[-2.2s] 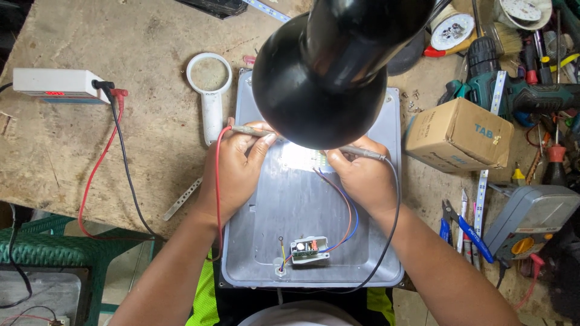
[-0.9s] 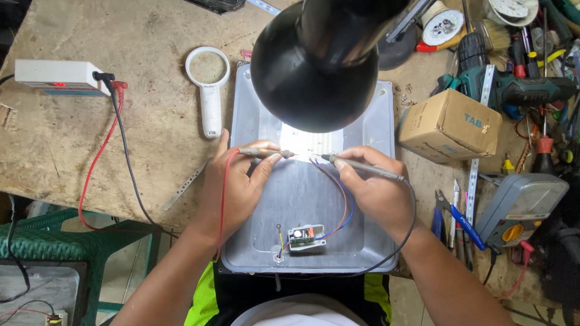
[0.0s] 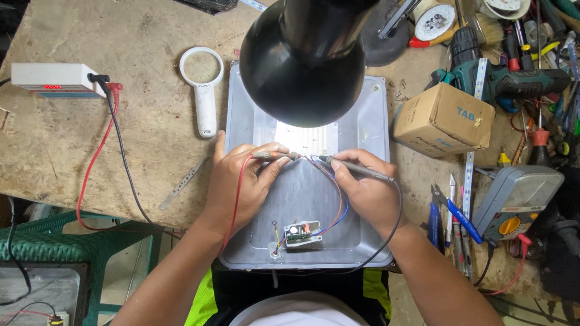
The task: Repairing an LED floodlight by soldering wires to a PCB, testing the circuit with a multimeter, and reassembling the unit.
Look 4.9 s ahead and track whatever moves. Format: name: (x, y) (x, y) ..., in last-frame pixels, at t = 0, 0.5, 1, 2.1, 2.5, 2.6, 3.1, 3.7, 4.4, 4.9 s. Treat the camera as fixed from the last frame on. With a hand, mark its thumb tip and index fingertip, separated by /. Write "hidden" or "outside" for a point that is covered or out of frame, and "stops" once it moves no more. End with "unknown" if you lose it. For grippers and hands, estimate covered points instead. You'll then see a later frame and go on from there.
red-tipped test probe: (275, 155) (274, 154) (272, 155) (274, 174) (274, 173) (274, 174) (273, 173) (258, 179) outside outside
black-tipped test probe: (356, 168) (354, 167) (352, 173) (344, 186) (348, 189) (349, 190) (349, 189) (365, 202) outside outside
left hand: (286, 157)/(286, 154) (286, 156)/(285, 153) (284, 159)/(280, 156) (288, 175)/(289, 165) (286, 173)/(287, 164) (286, 173)/(287, 164) (284, 174)/(284, 163) (277, 171)/(282, 162) outside outside/(204, 304)
right hand: (335, 162)/(334, 156) (333, 163)/(331, 157) (330, 165)/(331, 162) (325, 177)/(324, 172) (323, 175)/(326, 174) (322, 174)/(325, 175) (323, 175)/(326, 177) (336, 188)/(341, 178) outside outside

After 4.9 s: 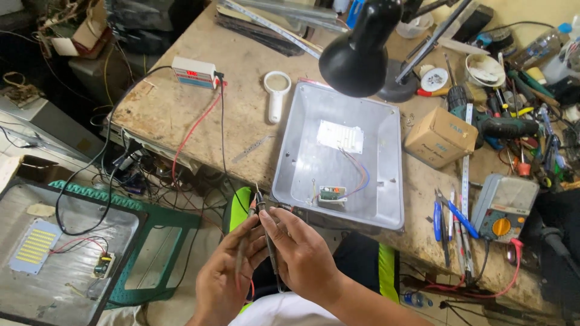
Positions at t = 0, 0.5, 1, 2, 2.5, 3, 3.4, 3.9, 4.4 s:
red-tipped test probe: (245, 237) (153, 155) (222, 119) (219, 126) (212, 125) (223, 124) stops
black-tipped test probe: (268, 235) (178, 153) (233, 128) (223, 128) (223, 125) (228, 127) stops
left hand: (244, 257)/(256, 216) (183, 169)/(179, 157) (224, 137)/(229, 125) (221, 142)/(219, 130) (224, 144)/(216, 126) (217, 135)/(215, 127) (222, 139)/(216, 127) (324, 196)/(325, 183) (322, 199)/(323, 183)
right hand: (273, 242)/(262, 214) (255, 234)/(251, 203) (316, 256)/(318, 229) (353, 249)/(354, 234) (360, 195)/(355, 185) (358, 187)/(355, 189) (358, 189)/(356, 189) (353, 187)/(353, 188) (353, 181)/(350, 183)

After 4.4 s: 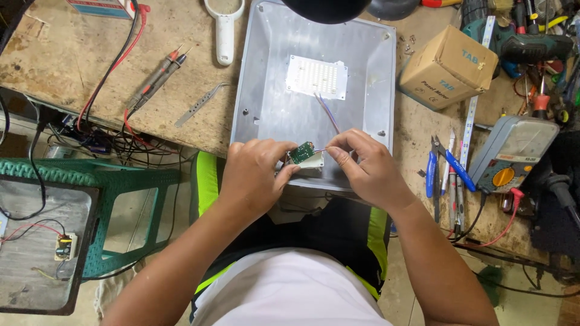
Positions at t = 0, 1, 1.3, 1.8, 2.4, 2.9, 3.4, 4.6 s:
grey floodlight housing: (314, 93) (314, 93) (314, 93) (314, 93) (314, 93) (314, 93) (314, 93) (315, 110)
small green LED driver board: (303, 152) (304, 158) (306, 160) (302, 157) (305, 158) (298, 206) stops
black power cable: hidden (301, 212) (301, 212) (283, 200) (286, 194) hidden hidden hidden
left hand: (295, 168)/(295, 147) (285, 166)/(281, 138) (287, 166)/(285, 135) (281, 168)/(283, 132) (283, 168)/(281, 139) (270, 184)/(278, 160) (271, 186)/(272, 160) (273, 203)/(265, 200)
right hand: (331, 146)/(327, 149) (321, 159)/(319, 141) (304, 228)/(303, 213) (274, 204)/(277, 210) (288, 203)/(287, 212) (285, 204)/(285, 213) (281, 204)/(285, 211) (316, 215)/(325, 217)

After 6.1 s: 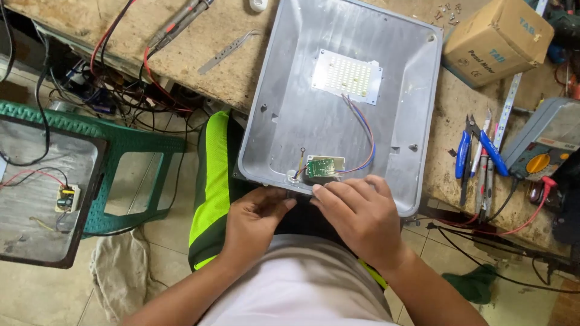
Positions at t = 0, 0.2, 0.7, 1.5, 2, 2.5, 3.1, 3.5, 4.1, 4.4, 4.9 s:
grey floodlight housing: (341, 101) (341, 102) (341, 106) (344, 105) (357, 99) (364, 92) (364, 92) (360, 95) (353, 99) (356, 86) (372, 67)
black power cable: hidden hidden hidden hidden hidden hidden hidden hidden hidden (321, 210) (336, 194)
left hand: (294, 203)/(289, 198) (293, 198)/(291, 192) (302, 192)/(294, 185) (308, 193)/(293, 186) (288, 189)/(293, 179) (290, 189)/(299, 183) (292, 190)/(300, 193) (296, 191)/(294, 184) (298, 181)/(302, 181) (319, 171)/(315, 166) (331, 143)/(329, 142)
right hand: (315, 196)/(318, 190) (322, 192)/(318, 190) (329, 188)/(323, 186) (331, 190)/(324, 190) (327, 195)/(319, 186) (326, 195)/(317, 185) (327, 195)/(316, 185) (328, 192)/(317, 184) (328, 189)/(319, 182) (343, 168)/(333, 164) (364, 145)/(355, 139)

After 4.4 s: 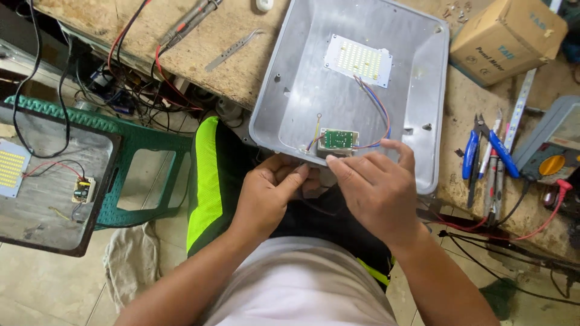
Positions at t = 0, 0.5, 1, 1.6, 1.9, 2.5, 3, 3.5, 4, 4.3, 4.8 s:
grey floodlight housing: (352, 83) (370, 65) (376, 64) (381, 59) (383, 54) (376, 57) stops
black power cable: (315, 207) (332, 192) (338, 190) (341, 186) (345, 182) (341, 178) (338, 178) (332, 171) (336, 193) (346, 200) (346, 195)
left hand: (314, 168)/(312, 163) (327, 140)/(326, 140) (340, 141)/(339, 143) (331, 149)/(333, 141) (336, 145)/(336, 141) (332, 142)/(334, 139) (325, 159)/(323, 143) (320, 163)/(323, 144) (325, 165)/(319, 144) (331, 167)/(325, 146) (340, 191)/(325, 172)
right hand: (337, 164)/(327, 160) (360, 142)/(350, 136) (363, 147)/(356, 141) (373, 139)/(365, 132) (377, 133)/(368, 124) (364, 141)/(360, 136) (349, 164)/(345, 152) (329, 171)/(337, 161) (353, 215)/(358, 208) (371, 230)/(375, 220) (376, 225)/(391, 214)

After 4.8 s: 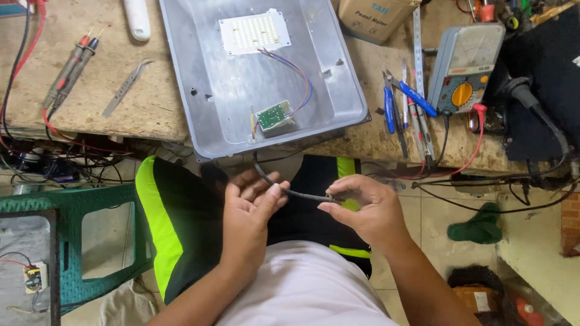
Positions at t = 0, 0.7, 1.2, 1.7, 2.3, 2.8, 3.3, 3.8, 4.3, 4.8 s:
black power cable: (285, 190) (286, 193) (280, 192) (279, 189) (273, 191) (275, 194) (275, 192) stops
short piece of black insulation: hidden (340, 201) (334, 192) (349, 181) (468, 186) (456, 207) (446, 209) (437, 211) hidden hidden
left hand: (277, 189)/(261, 175) (309, 200)/(305, 194) (312, 196)/(297, 197) (315, 194)/(297, 197) (307, 203)/(296, 197) (297, 204)/(306, 195) (296, 197)/(303, 195) (296, 200)/(302, 189) (299, 199)/(299, 191) (295, 198)/(299, 193)
right hand: (322, 208)/(331, 192) (332, 199)/(330, 198) (337, 185)/(335, 186) (364, 173)/(361, 171) (473, 183)/(484, 178) (466, 209)/(470, 204) (450, 221)/(451, 216) (450, 208)/(455, 206) (341, 213)/(344, 192) (304, 204)/(306, 197)

